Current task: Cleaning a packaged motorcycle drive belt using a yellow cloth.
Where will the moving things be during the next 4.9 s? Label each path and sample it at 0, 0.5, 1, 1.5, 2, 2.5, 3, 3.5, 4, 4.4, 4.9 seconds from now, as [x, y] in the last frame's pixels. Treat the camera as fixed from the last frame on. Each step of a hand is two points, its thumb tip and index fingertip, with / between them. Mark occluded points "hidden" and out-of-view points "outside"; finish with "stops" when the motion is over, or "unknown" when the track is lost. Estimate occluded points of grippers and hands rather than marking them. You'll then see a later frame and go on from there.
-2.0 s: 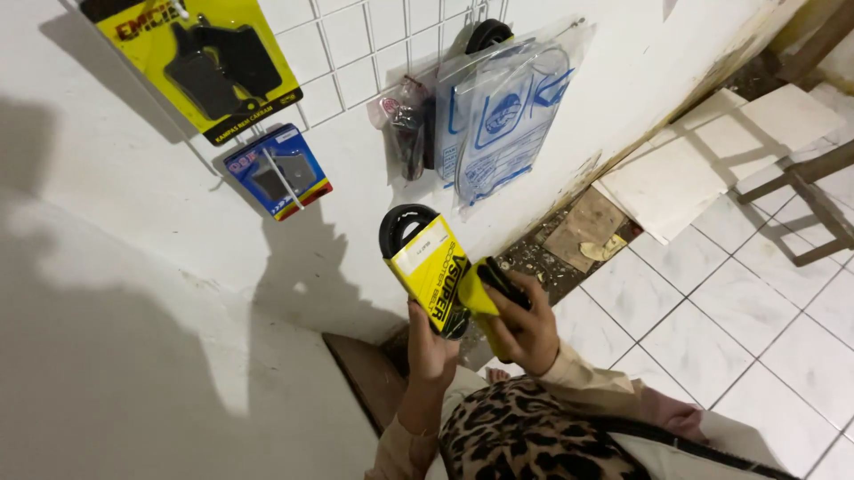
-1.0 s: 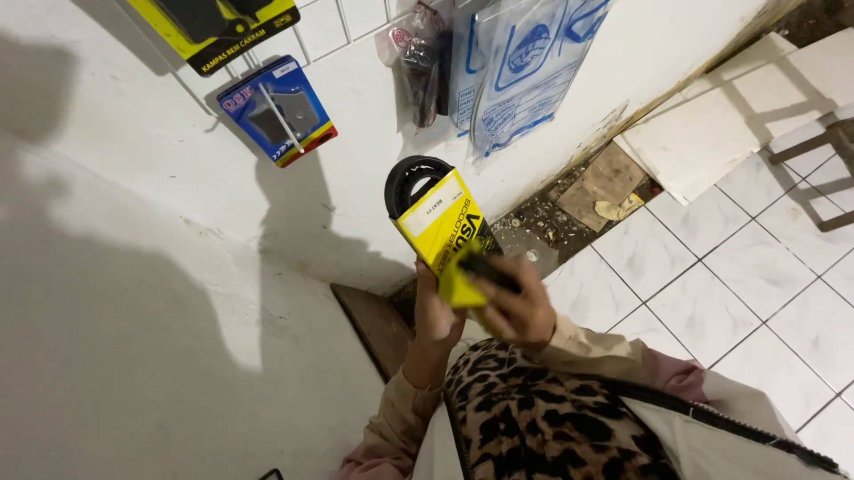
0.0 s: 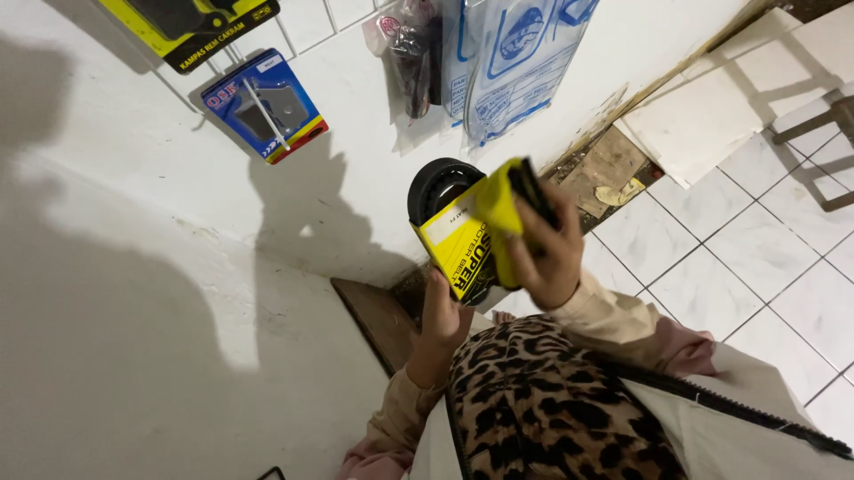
black drive belt in yellow sleeve: [455, 231] [468, 224] [472, 221] [478, 252] [476, 220] [474, 253] [481, 218] [482, 256] [478, 248] [451, 240] [451, 235]
yellow cloth with black edge: [507, 213] [468, 260] [457, 264] [506, 209] [460, 257] [499, 198] [456, 255] [493, 199] [525, 203] [460, 322] [460, 308]
left hand: [455, 283]/[454, 255] [437, 289]/[455, 268] [449, 289]/[449, 258] [457, 280]/[468, 248] [449, 283]/[460, 258] [454, 282]/[465, 254] [458, 284]/[463, 258] [451, 279]/[471, 257] [450, 265]/[454, 236] [441, 257]/[456, 236] [453, 265]/[459, 239]
right hand: [501, 239]/[501, 213] [480, 280]/[474, 250] [477, 282]/[455, 261] [503, 241]/[499, 213] [484, 276]/[467, 253] [498, 234]/[493, 205] [483, 275]/[462, 254] [498, 229]/[493, 195] [520, 215]/[521, 188] [486, 334]/[464, 317] [485, 324]/[464, 308]

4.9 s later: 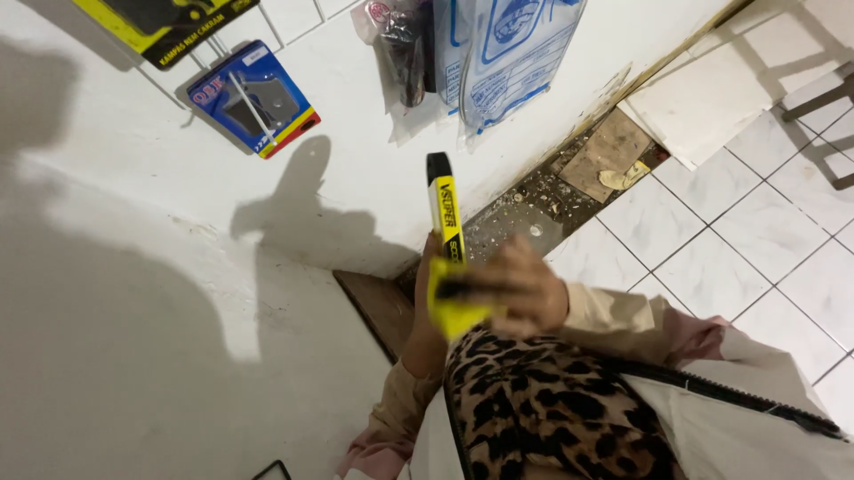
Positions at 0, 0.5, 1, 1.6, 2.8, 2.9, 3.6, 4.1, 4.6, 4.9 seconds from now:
black drive belt in yellow sleeve: [447, 223] [437, 220] [466, 221] [490, 253] [517, 294] [513, 289] [483, 257] [527, 310] [485, 267] [478, 258]
yellow cloth with black edge: [456, 296] [453, 290] [479, 242] [557, 196] [528, 218] [553, 216] [534, 216] [532, 254] [547, 167] [499, 193]
left hand: [449, 252]/[455, 227] [465, 293]/[458, 236] [458, 249]/[460, 224] [456, 250]/[462, 221] [480, 280]/[496, 259] [475, 276]/[491, 251] [449, 261]/[453, 229] [494, 299]/[499, 282] [456, 251]/[475, 248] [453, 254]/[477, 235]
right hand: [482, 311]/[461, 295] [475, 311]/[454, 292] [496, 268]/[480, 245] [564, 217]/[556, 188] [539, 228]/[527, 216] [564, 222]/[543, 215] [537, 241]/[536, 215] [531, 244]/[508, 249] [559, 167]/[541, 131] [492, 222]/[497, 181]

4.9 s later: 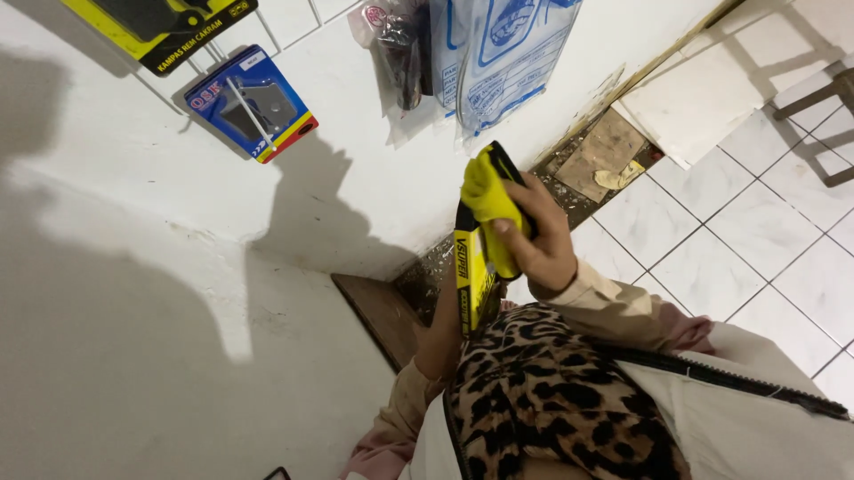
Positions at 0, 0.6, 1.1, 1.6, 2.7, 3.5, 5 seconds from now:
black drive belt in yellow sleeve: [474, 264] [474, 226] [472, 264] [477, 269] [482, 253] [448, 227] [403, 227]
yellow cloth with black edge: [494, 200] [452, 252] [479, 200] [472, 211] [502, 189] [458, 250] [447, 297]
left hand: [449, 261]/[473, 241] [457, 278]/[472, 255] [433, 279]/[455, 261] [448, 272]/[464, 242] [460, 275]/[481, 266] [431, 266]/[464, 242] [394, 275]/[429, 253]
right hand: [487, 229]/[492, 189] [474, 272]/[458, 253] [483, 238]/[472, 205] [478, 251]/[467, 223] [497, 219]/[491, 187] [483, 275]/[462, 257] [465, 310]/[449, 294]

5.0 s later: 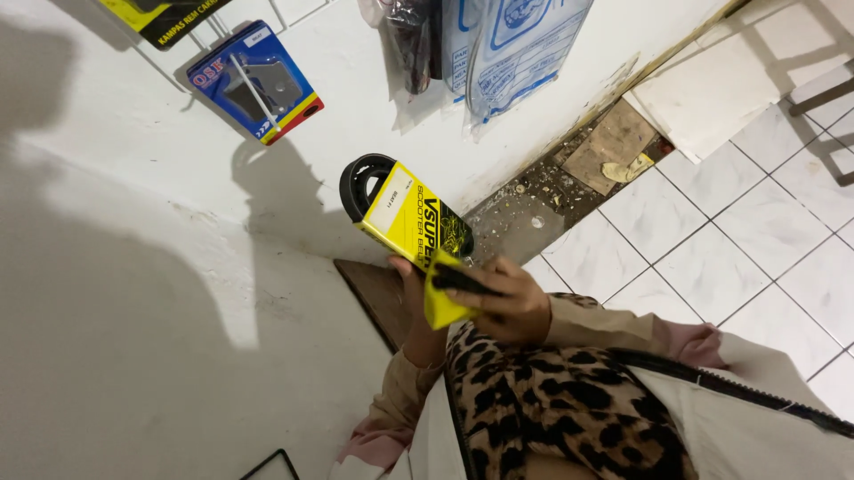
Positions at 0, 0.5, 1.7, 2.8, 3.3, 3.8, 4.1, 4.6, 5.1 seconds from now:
black drive belt in yellow sleeve: [407, 217] [407, 221] [413, 224] [448, 222] [449, 219] [456, 217] [453, 228] [458, 219] [470, 214]
yellow cloth with black edge: [451, 291] [458, 274] [473, 237] [450, 296] [450, 284] [459, 279] [473, 232] [446, 273] [453, 244]
left hand: [396, 266]/[432, 245] [392, 265]/[429, 247] [396, 265]/[429, 238] [441, 261]/[465, 259] [436, 265]/[452, 248] [437, 261]/[460, 248] [423, 259]/[458, 248] [471, 279]/[456, 247] [460, 273]/[471, 253]
right hand: [469, 304]/[453, 288] [469, 289]/[463, 278] [475, 267]/[469, 246] [483, 306]/[458, 288] [476, 287]/[460, 278] [484, 295]/[465, 282] [490, 268]/[476, 242] [476, 289]/[456, 271] [480, 270]/[459, 245]

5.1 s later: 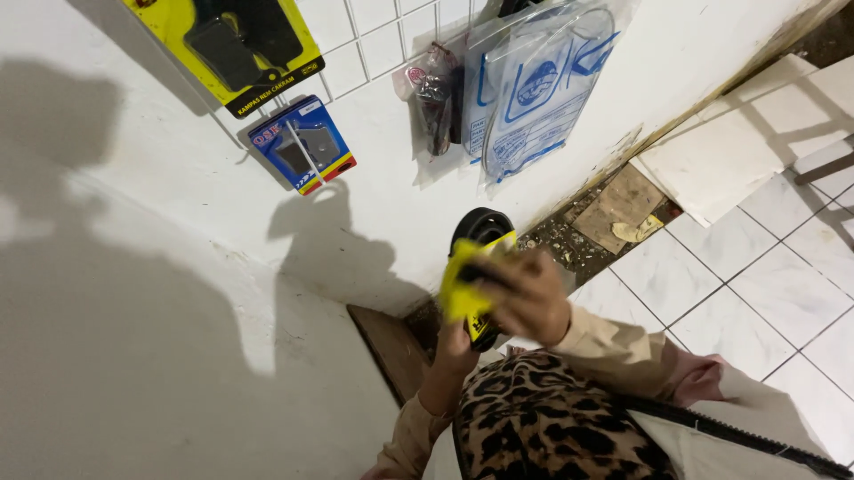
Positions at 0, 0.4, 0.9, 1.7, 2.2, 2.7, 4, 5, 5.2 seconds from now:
black drive belt in yellow sleeve: [483, 253] [483, 288] [487, 284] [491, 298] [489, 294] [483, 279] [491, 281] [488, 244] [490, 279]
yellow cloth with black edge: [467, 280] [477, 260] [507, 214] [483, 253] [488, 249] [552, 226] [521, 208] [471, 267] [501, 227]
left hand: [473, 309]/[483, 290] [484, 318]/[484, 305] [490, 319]/[480, 289] [468, 309]/[483, 293] [469, 309]/[481, 302] [466, 305]/[485, 293] [450, 297]/[480, 284] [490, 312]/[478, 275] [478, 298]/[482, 268]
right hand: [492, 305]/[473, 281] [490, 287]/[479, 268] [509, 251]/[505, 217] [499, 284]/[490, 266] [499, 275]/[490, 255] [537, 259]/[542, 230] [517, 253]/[516, 219] [497, 287]/[482, 274] [513, 255]/[502, 241]

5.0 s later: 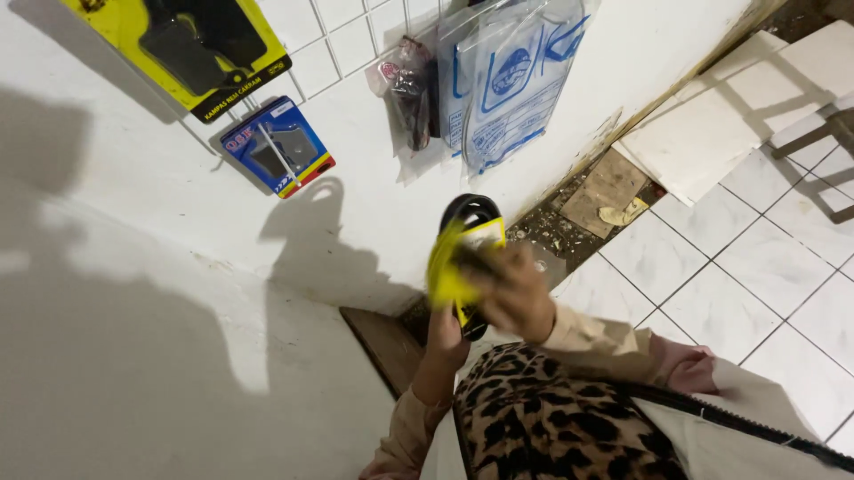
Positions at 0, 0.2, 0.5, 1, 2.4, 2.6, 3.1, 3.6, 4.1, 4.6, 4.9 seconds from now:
black drive belt in yellow sleeve: [472, 243] [477, 277] [474, 248] [475, 287] [451, 261] [447, 255] [428, 260] [418, 261] [407, 257] [407, 262] [418, 263]
yellow cloth with black edge: [456, 267] [483, 225] [445, 283] [472, 223] [472, 272] [461, 301] [482, 270] [474, 282] [456, 329] [486, 274] [523, 255]
left hand: [479, 310]/[465, 274] [466, 297]/[469, 267] [453, 295]/[461, 271] [435, 296]/[462, 280] [424, 293]/[459, 279] [435, 296]/[458, 277] [409, 292]/[432, 264] [405, 295]/[419, 260] [391, 300]/[424, 270] [391, 300]/[407, 263] [392, 300]/[410, 265]
right hand: [483, 285]/[468, 272] [497, 252]/[484, 239] [473, 295]/[455, 288] [479, 251]/[471, 234] [479, 302]/[465, 274] [477, 320]/[457, 304] [488, 292]/[471, 264] [475, 307]/[465, 284] [469, 335]/[455, 321] [492, 291]/[479, 270] [522, 267]/[519, 244]

